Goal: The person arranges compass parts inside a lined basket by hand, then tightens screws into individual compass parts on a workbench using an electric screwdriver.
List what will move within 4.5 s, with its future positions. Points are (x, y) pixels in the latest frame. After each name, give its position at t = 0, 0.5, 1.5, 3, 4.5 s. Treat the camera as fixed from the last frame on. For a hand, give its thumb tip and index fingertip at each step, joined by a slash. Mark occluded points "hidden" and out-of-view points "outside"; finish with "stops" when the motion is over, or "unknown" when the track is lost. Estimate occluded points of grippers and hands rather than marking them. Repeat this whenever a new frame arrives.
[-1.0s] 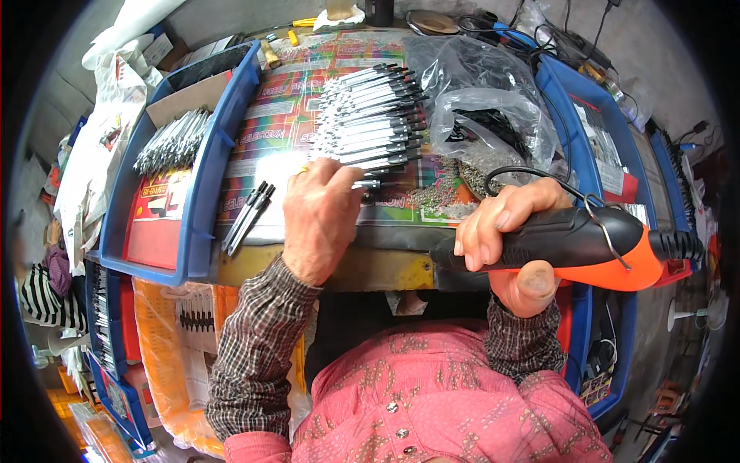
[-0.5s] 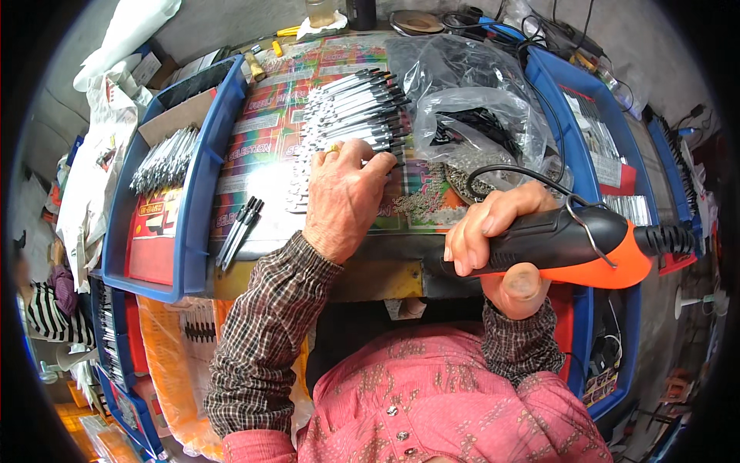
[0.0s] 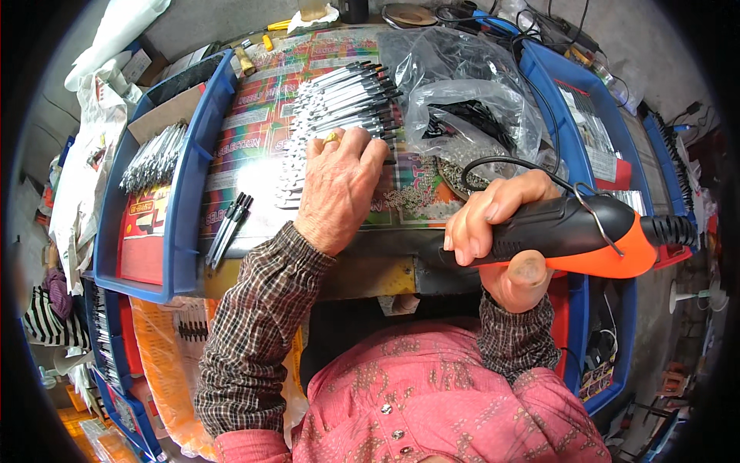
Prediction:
black and orange electric screwdriver: (556, 233) (539, 208) (533, 186) (543, 197) (554, 259)
black and silver compass part: hidden hidden (388, 225) (396, 225) (361, 270)
left hand: (379, 170)/(378, 157) (357, 159)/(362, 136) (382, 232)/(388, 217) (390, 232)/(398, 214) (361, 278)/(364, 265)
right hand: (527, 274)/(496, 202) (522, 219)/(498, 167) (565, 196)/(508, 151) (585, 219)/(532, 155) (616, 333)/(553, 221)

